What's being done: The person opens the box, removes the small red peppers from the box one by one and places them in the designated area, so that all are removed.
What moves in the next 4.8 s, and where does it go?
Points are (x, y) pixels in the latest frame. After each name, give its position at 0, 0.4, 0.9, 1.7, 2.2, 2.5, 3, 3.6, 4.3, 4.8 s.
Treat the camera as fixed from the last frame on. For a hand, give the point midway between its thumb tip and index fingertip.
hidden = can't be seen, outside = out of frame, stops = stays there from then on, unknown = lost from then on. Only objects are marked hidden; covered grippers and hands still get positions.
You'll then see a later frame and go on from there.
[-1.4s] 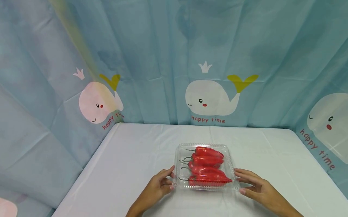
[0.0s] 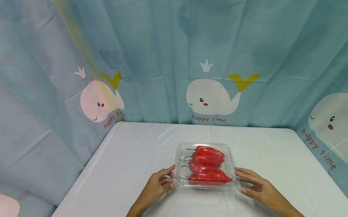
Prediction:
right hand: (235, 182) (236, 182) (236, 182) (234, 182) (234, 183) (234, 183) (234, 182) (235, 180) (236, 178) (236, 175)

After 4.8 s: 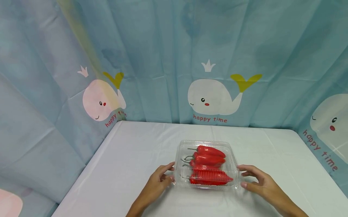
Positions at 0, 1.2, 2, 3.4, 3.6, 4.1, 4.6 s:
clear plastic clamshell box: (206, 165) (207, 162) (207, 157) stops
left hand: (171, 170) (177, 163) stops
right hand: (237, 175) (237, 160) (232, 147) (228, 142) (228, 142) (229, 143) (228, 145)

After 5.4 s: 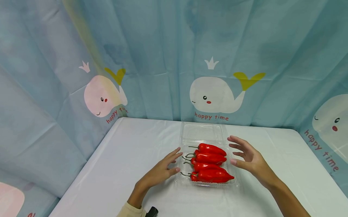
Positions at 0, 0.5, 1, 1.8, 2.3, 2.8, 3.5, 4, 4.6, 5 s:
right hand: (228, 149) (228, 154) (225, 159) (219, 165) (215, 169) (212, 171) (210, 174) (210, 175) (211, 175) (212, 172)

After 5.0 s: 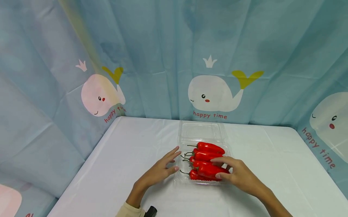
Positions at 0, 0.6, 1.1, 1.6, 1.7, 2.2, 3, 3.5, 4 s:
red chili pepper: (213, 171) (214, 167) (217, 161) (225, 150) (226, 148) (233, 141) (242, 139) (242, 142) (242, 145)
right hand: (211, 171) (212, 167) (215, 160) (223, 146) (225, 144) (235, 138) (245, 137) (244, 140) (242, 144)

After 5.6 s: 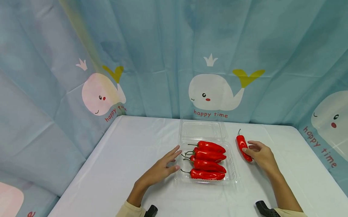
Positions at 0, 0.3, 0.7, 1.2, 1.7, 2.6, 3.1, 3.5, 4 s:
right hand: (244, 146) (245, 145) (242, 141) (236, 139) (229, 144) (218, 155) (212, 159) (209, 161) (208, 162)

